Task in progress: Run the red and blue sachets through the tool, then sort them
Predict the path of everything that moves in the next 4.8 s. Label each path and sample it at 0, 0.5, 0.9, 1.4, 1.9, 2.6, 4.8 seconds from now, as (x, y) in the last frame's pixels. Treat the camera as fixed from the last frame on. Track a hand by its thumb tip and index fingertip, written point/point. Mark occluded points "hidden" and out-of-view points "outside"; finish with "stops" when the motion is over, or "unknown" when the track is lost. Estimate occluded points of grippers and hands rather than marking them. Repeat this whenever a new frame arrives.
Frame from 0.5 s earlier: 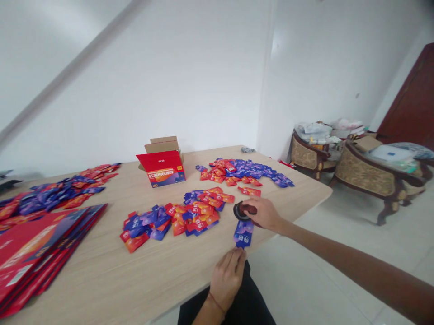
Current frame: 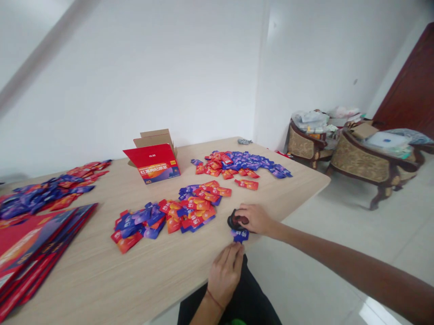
round black tool with brown handle: (238, 220) (264, 192) (279, 190) stops
blue sachet: (241, 232) (242, 225) (245, 220) (243, 207) (224, 192) (220, 191) (220, 191)
left hand: (239, 259)/(245, 249) (247, 255)/(247, 241) (252, 229)/(242, 214) (241, 217)/(245, 195) (219, 194)/(231, 182) (249, 260)/(257, 234) unknown
right hand: (241, 221)/(238, 219) (265, 194)/(263, 189) (279, 187)/(279, 186) stops

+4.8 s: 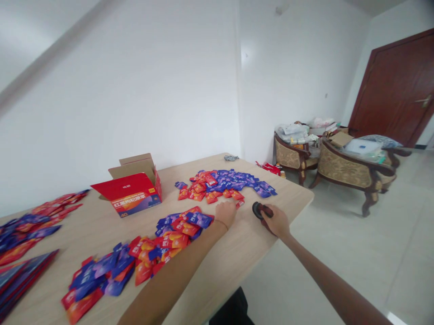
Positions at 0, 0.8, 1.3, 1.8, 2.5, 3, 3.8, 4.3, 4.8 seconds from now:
round black tool with brown handle: (263, 213) (264, 214) (244, 224) (229, 245) (225, 251) (240, 223) stops
red sachet: hidden (229, 254) (230, 258) (230, 263) (229, 267) (230, 258) (230, 260) (223, 262) (222, 261)
right hand: (263, 211)/(263, 207) (263, 212)/(264, 208) (245, 224)/(243, 217) (232, 247)/(227, 244) (228, 253)/(223, 250) (238, 224)/(237, 217) stops

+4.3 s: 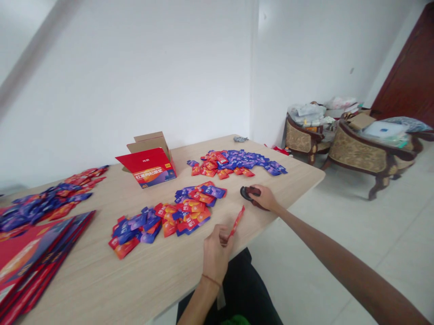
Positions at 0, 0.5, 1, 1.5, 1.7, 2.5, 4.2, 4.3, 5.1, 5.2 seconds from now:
round black tool with brown handle: (250, 193) (251, 193) (234, 211) (238, 203) (238, 200) (244, 192) (271, 185) stops
red sachet: (237, 221) (236, 222) (235, 227) (234, 223) (235, 223) (236, 222) (225, 186) stops
left hand: (232, 235)/(229, 231) (235, 245)/(236, 240) (233, 254)/(237, 242) (232, 254)/(238, 243) (232, 254)/(238, 242) (234, 253)/(239, 242) (222, 183)/(234, 176) unknown
right hand: (250, 194)/(249, 189) (250, 195)/(249, 188) (235, 211)/(232, 204) (240, 206)/(236, 203) (238, 201)/(235, 196) (247, 193)/(245, 189) (272, 183)/(272, 179) stops

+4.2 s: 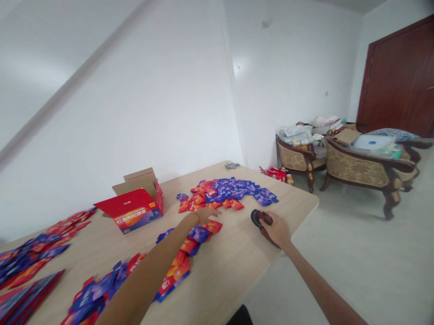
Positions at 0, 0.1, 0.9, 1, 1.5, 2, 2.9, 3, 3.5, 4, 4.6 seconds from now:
round black tool with brown handle: (262, 221) (261, 221) (263, 222) (264, 221) (264, 222) (264, 222) (263, 220) (263, 220) (264, 221) (264, 221) (226, 267)
red sachet: (233, 204) (233, 204) (233, 204) (233, 204) (233, 204) (233, 204) (238, 200) (239, 199) (231, 262) (234, 268) (232, 283)
right hand: (262, 218)/(262, 213) (262, 218)/(262, 213) (263, 219)/(264, 214) (263, 220)/(264, 214) (263, 220)/(265, 214) (263, 220)/(265, 214) (262, 218)/(263, 214) (262, 218)/(263, 213) (263, 219)/(264, 214) (263, 221)/(265, 215) (228, 266)/(223, 256)

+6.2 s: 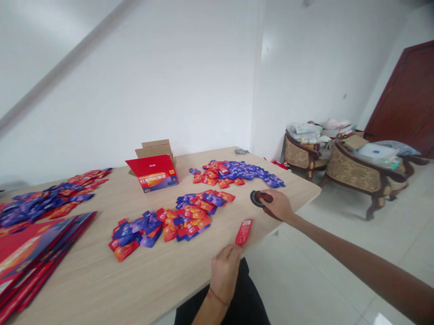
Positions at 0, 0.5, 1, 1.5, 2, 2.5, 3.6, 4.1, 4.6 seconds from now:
round black tool with brown handle: (262, 200) (246, 214) (244, 219) (230, 240) (249, 209) (273, 197) stops
red sachet: (243, 233) (240, 234) (239, 236) (241, 230) (240, 234) (242, 228) (231, 196) stops
left hand: (237, 251)/(241, 253) (234, 252)/(237, 252) (235, 260)/(238, 252) (235, 259)/(238, 255) (236, 257)/(240, 251) (244, 237)/(241, 222) (227, 199)/(236, 188) (252, 178)/(251, 174) (254, 176)/(252, 172)
right hand: (261, 199)/(260, 194) (247, 215)/(242, 209) (246, 221)/(243, 219) (233, 241)/(229, 237) (252, 208)/(251, 206) (272, 196)/(272, 193) stops

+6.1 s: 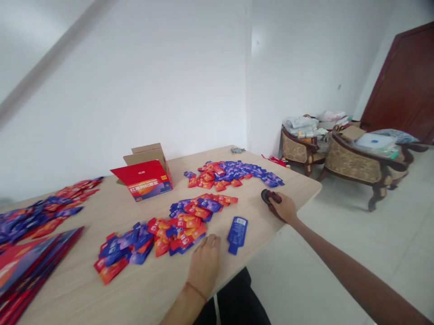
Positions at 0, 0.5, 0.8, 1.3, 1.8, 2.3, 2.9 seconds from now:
round black tool with brown handle: (272, 200) (251, 211) (230, 246) (240, 210) (238, 220) (257, 201) (237, 225)
blue sachet: (237, 233) (237, 231) (237, 232) (237, 234) (236, 236) (240, 249) (234, 246)
left hand: (214, 248)/(221, 241) (236, 274)/(241, 255) (232, 274)/(240, 260) (230, 273)/(241, 258) (230, 273)/(240, 257) (235, 277)/(242, 274) (231, 278)/(238, 268)
right hand: (271, 198)/(272, 195) (251, 210)/(249, 203) (232, 247)/(228, 241) (240, 210)/(238, 207) (241, 220)/(237, 220) (256, 199)/(256, 195) (236, 226)/(233, 219)

